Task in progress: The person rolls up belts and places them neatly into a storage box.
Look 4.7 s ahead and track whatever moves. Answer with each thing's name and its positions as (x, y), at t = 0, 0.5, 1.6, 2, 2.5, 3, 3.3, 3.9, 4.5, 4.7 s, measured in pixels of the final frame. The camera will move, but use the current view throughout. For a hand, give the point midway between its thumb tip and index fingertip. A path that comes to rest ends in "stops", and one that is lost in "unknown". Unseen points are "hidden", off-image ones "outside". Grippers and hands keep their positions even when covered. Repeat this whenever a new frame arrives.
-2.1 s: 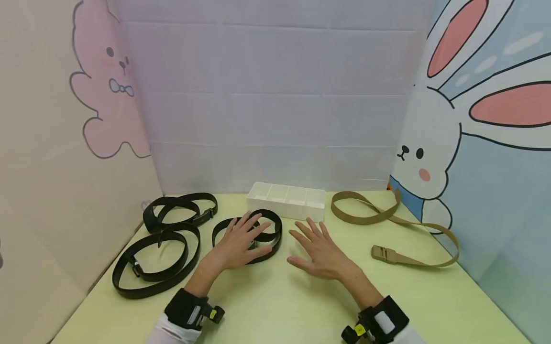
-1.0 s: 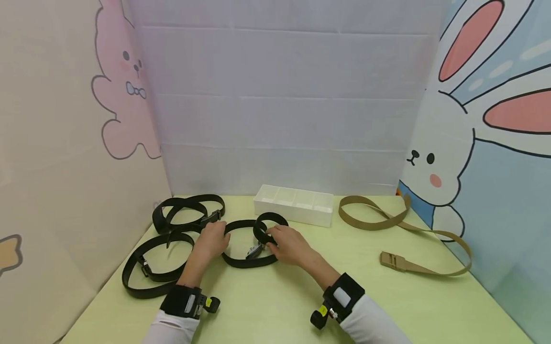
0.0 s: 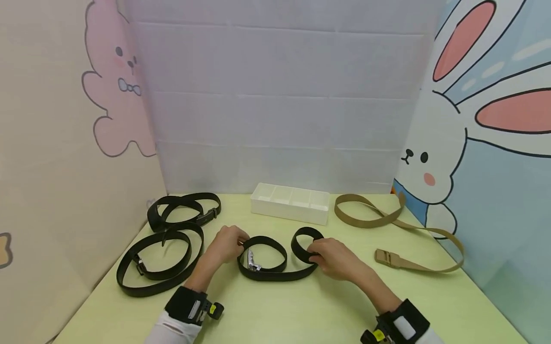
left hand: (244, 243) (244, 243) (269, 261) (272, 248) (279, 271) (286, 287) (282, 292) (254, 282) (249, 274) (256, 278)
right hand: (309, 259) (313, 266) (311, 273) (304, 280) (301, 280) (298, 279) (297, 280) (305, 278) stops

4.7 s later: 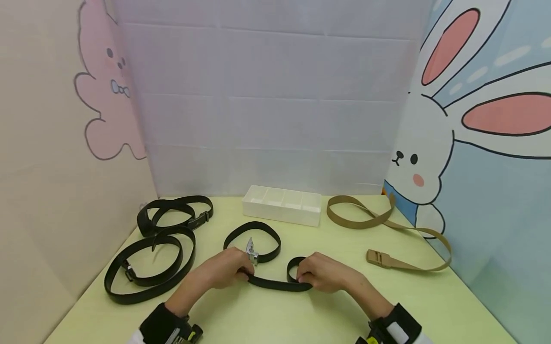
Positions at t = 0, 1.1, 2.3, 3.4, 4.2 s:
black belt with silver buckle: (268, 258) (271, 260) (274, 263) (278, 261) (282, 261)
left hand: (249, 281) (279, 291) (257, 252) (292, 259) (288, 257)
right hand: (299, 282) (296, 289) (298, 296) (294, 295) (293, 294)

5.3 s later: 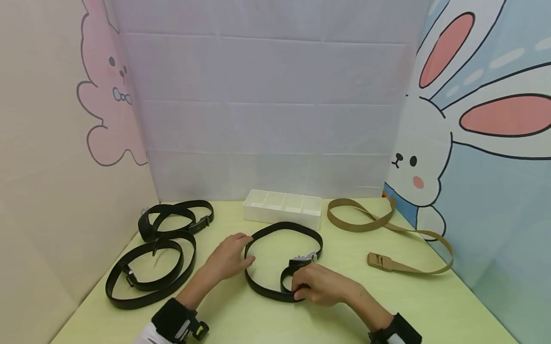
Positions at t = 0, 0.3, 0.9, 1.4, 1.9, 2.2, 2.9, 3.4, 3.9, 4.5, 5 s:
black belt with silver buckle: (283, 264) (283, 264) (288, 264) (297, 268) (294, 274) (293, 274) (297, 275) (301, 281) (301, 281) (297, 289) (299, 287)
left hand: (252, 249) (245, 262) (250, 263) (272, 257) (270, 264) (258, 271) (268, 268) (275, 268) (275, 272) stops
right hand: (294, 298) (294, 298) (292, 298) (279, 301) (276, 301) (276, 301) (275, 304) (277, 301) (276, 299) (289, 268) (299, 258)

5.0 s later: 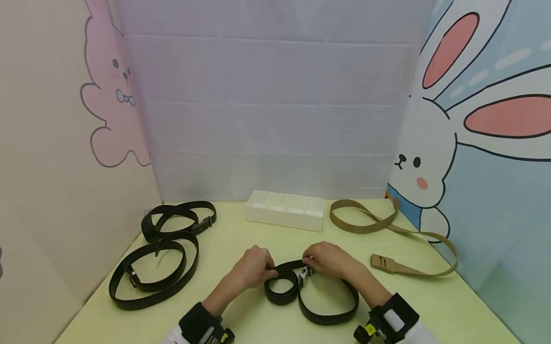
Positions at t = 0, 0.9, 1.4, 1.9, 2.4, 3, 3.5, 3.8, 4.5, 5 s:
black belt with silver buckle: (301, 289) (304, 293) (283, 294) (285, 295) (283, 296) (277, 300) (282, 299) (282, 298) (280, 297) (282, 294)
right hand: (302, 259) (317, 275) (304, 287) (307, 277) (293, 298) (277, 302) (272, 302) (274, 305) (268, 295) (311, 304)

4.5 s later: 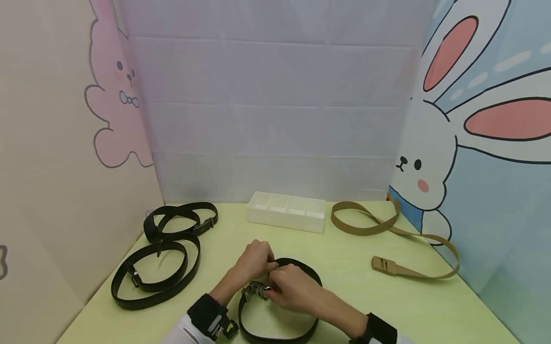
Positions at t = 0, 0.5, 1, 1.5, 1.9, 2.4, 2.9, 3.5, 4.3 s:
left hand: (272, 268) (275, 267) (276, 268) (277, 268) (278, 268) (283, 269) (292, 272) (277, 279) (256, 278)
right hand: (270, 295) (312, 305) (308, 311) (292, 311) (288, 299) (291, 265) (295, 270) stops

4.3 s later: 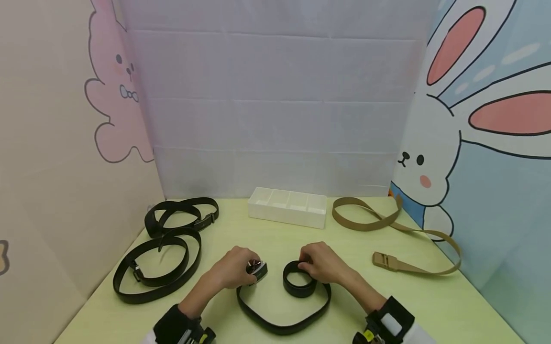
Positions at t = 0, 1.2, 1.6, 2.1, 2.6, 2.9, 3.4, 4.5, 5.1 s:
black belt with silver buckle: (290, 293) (296, 291) (296, 292) (296, 289) (299, 285) (300, 286) stops
left hand: (257, 273) (281, 254) (264, 273) (257, 268) (271, 255) (278, 260) (272, 280) (285, 260) (285, 270)

